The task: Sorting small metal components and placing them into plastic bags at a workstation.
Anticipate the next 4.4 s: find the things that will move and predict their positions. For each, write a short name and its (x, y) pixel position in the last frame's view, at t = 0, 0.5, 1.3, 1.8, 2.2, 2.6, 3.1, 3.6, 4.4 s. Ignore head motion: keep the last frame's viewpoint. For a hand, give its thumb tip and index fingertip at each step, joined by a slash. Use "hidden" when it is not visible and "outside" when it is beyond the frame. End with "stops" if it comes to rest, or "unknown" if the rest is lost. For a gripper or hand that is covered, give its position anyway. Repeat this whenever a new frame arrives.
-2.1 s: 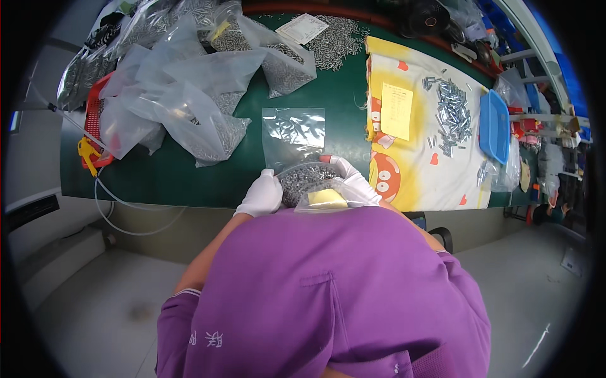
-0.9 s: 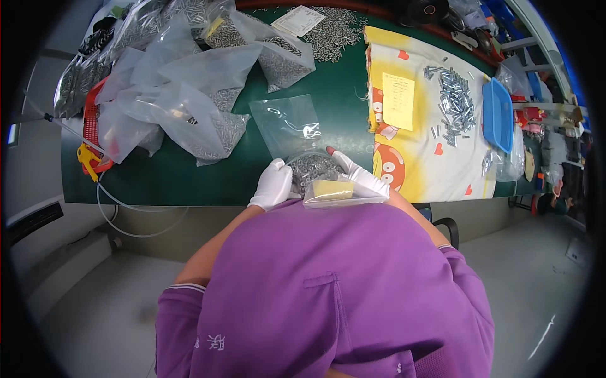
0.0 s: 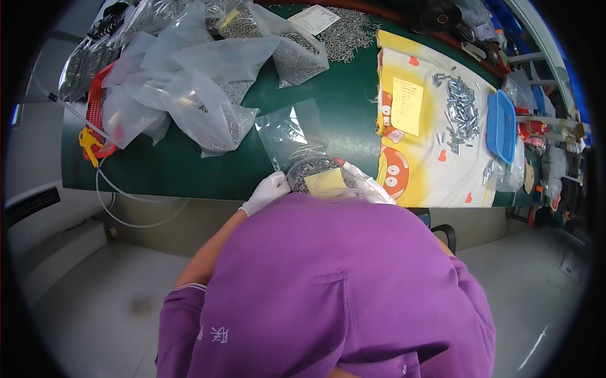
clear bag of small metal parts with yellow label: (313, 176) (319, 170) (319, 156) (312, 162) (316, 160) (313, 161) (317, 156) stops
left hand: (290, 181)/(284, 186) (297, 178)/(293, 182) (294, 159)/(293, 158) (288, 159)/(287, 162) (301, 161)/(292, 162) (292, 162)/(289, 162) (306, 155)/(293, 156) (300, 169)/(299, 166) (289, 149)/(289, 143)
right hand: (342, 181)/(337, 160) (350, 178)/(348, 172) (343, 159)/(340, 149) (334, 162)/(334, 156) (331, 156)/(333, 151) (326, 156)/(329, 147) (326, 143)/(328, 141) (330, 162)/(323, 155) (344, 138)/(342, 133)

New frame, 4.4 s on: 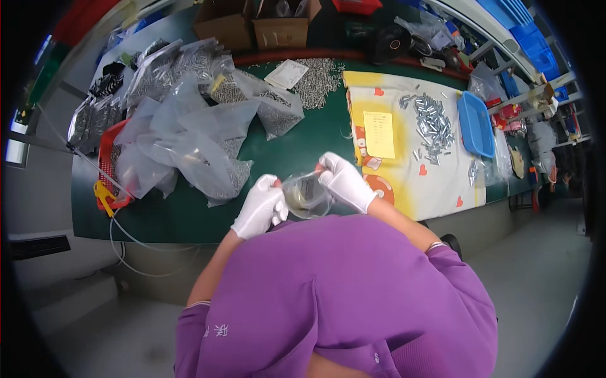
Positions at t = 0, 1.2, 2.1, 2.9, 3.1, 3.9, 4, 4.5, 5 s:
clear bag of small metal parts with yellow label: (306, 195) (299, 196) (294, 28) hidden hidden hidden hidden hidden hidden
left hand: (280, 193)/(279, 188) (296, 189)/(295, 186) (292, 163)/(292, 161) (294, 176)/(296, 169) (292, 174)/(295, 169) (281, 161)/(283, 149) (309, 168)/(310, 155) (355, 226)/(361, 223) (378, 223)/(378, 206)
right hand: (323, 176)/(320, 173) (305, 197)/(306, 187) (319, 2)/outside (285, 6)/outside (286, 10)/(285, 4) (379, 261)/(376, 259) (382, 273)/(381, 270) (425, 244)/(424, 240) (442, 196)/(446, 182)

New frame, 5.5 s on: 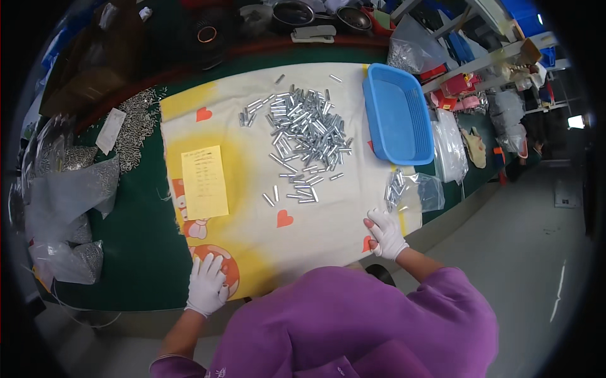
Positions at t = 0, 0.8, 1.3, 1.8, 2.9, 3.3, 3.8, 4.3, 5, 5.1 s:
small clear zip bag of metal pins: (411, 191) (408, 195) (410, 180) (432, 171) (422, 178) stops
bunch of silver metal pins: (302, 190) (302, 190) (302, 190) (302, 190) (311, 195) (314, 208) (316, 207) (313, 212) (302, 213) (301, 212)
left hand: (225, 286)/(223, 271) (160, 268)/(152, 261) (266, 196)/(264, 183) (261, 189)/(259, 178) (306, 203)/(301, 182) (305, 213)/(300, 199) (308, 201)/(294, 191) (302, 221)/(290, 207) stops
right hand: (370, 241)/(366, 222) (430, 205)/(436, 199) (435, 170)/(436, 164) (457, 159)/(459, 153) (318, 195)/(312, 177) (325, 207)/(321, 196) (330, 209)/(324, 206) (326, 207)/(308, 204) (319, 231)/(303, 208) (319, 229)/(304, 208)

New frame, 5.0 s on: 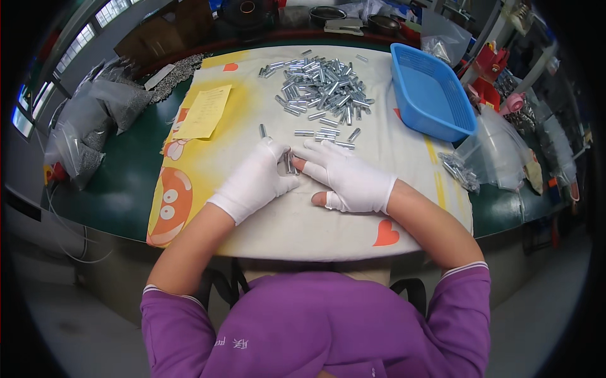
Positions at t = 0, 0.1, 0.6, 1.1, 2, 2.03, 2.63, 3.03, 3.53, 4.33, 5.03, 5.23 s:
bunch of silver metal pins: (294, 163) (293, 164) (320, 171) (318, 193) stops
bunch of silver metal pins: (325, 133) (325, 133) (328, 133) (331, 134) (275, 167) (276, 167) (276, 172) (278, 205) (279, 194) stops
bunch of silver metal pins: hidden hidden hidden hidden hidden hidden hidden hidden (344, 121) (356, 159) (349, 187) (347, 185)
left hand: (293, 180)/(289, 158) (293, 177)/(287, 154) (296, 183)/(294, 166) (271, 154)/(272, 133) (256, 170)/(259, 157) (258, 169)/(262, 156) (254, 172)/(252, 167) (252, 203)/(250, 199) (265, 163)/(267, 152) (246, 214)/(252, 188) (294, 216)/(303, 175) (294, 209)/(297, 172)
right hand: (314, 199)/(299, 162) (315, 198)/(299, 160) (333, 125)/(299, 127) (340, 139)/(337, 115) (307, 161)/(277, 158) (309, 160)/(279, 157) (298, 170)/(266, 163) (312, 171)/(283, 173) (350, 125)/(344, 112) (373, 163)/(349, 154) (374, 187)/(349, 172) (378, 178)/(361, 169)

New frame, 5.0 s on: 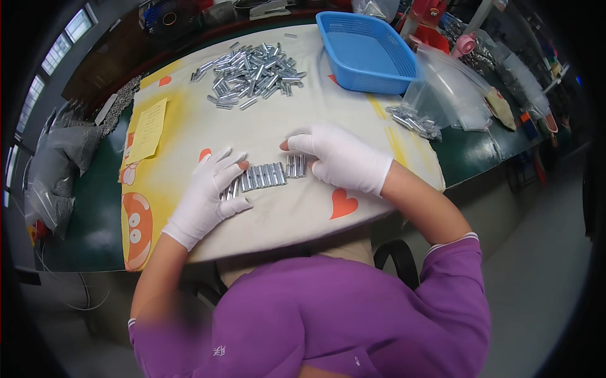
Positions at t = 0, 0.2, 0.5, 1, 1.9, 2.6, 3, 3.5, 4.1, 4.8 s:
bunch of silver metal pins: (297, 165) (296, 164) (301, 168) (294, 179) (297, 182) (297, 182) (297, 182) (297, 182) (296, 182) (299, 176)
few silver metal pins: hidden hidden hidden hidden (244, 97) (226, 112) (186, 195) (194, 195) stops
left hand: (249, 208)/(246, 165) (248, 200)/(241, 163) (253, 199)/(244, 159) (221, 210)/(207, 168) (224, 206)/(215, 160) (177, 158)/(175, 147) (160, 182)/(157, 165) (196, 212)/(183, 188) (182, 204)/(167, 179) (184, 204)/(177, 181)
right hand: (321, 158)/(292, 149) (324, 148)/(304, 144) (320, 164)/(293, 158) (298, 117)/(258, 147) (258, 103)/(247, 97) (242, 114)/(234, 106) (203, 176)/(190, 190) (252, 144)/(216, 137) (346, 202)/(310, 186) (310, 213)/(304, 183)

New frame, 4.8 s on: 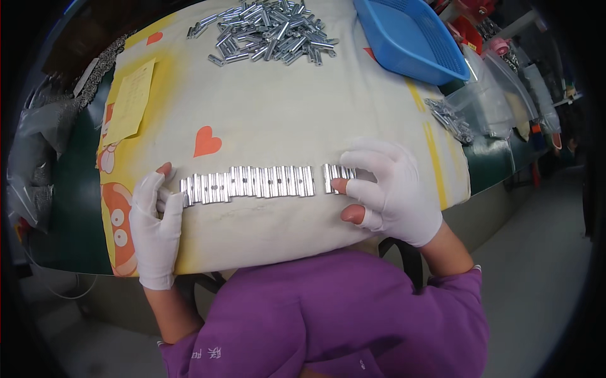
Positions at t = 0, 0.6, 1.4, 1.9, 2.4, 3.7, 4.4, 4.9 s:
bunch of silver metal pins: (275, 181) (275, 181) (283, 181) (276, 180) hidden (285, 187) (307, 182) hidden
bunch of silver metal pins: (336, 179) (329, 182) (329, 182) (329, 182) (329, 182) (329, 182) (353, 181) (363, 172)
left hand: (177, 197)/(166, 168) (180, 202)/(169, 174) (185, 204)/(174, 178) (186, 205)/(174, 178) (174, 201)/(168, 176) (188, 200)/(175, 200) (289, 211)/(297, 171) (356, 259)/(380, 208)
right hand: (342, 223)/(336, 182) (304, 228)/(305, 183) (292, 220)/(293, 178) (273, 221)/(270, 178) (243, 231)/(244, 186) (321, 170)/(326, 131) (374, 218)/(373, 190) (392, 192)/(394, 174)

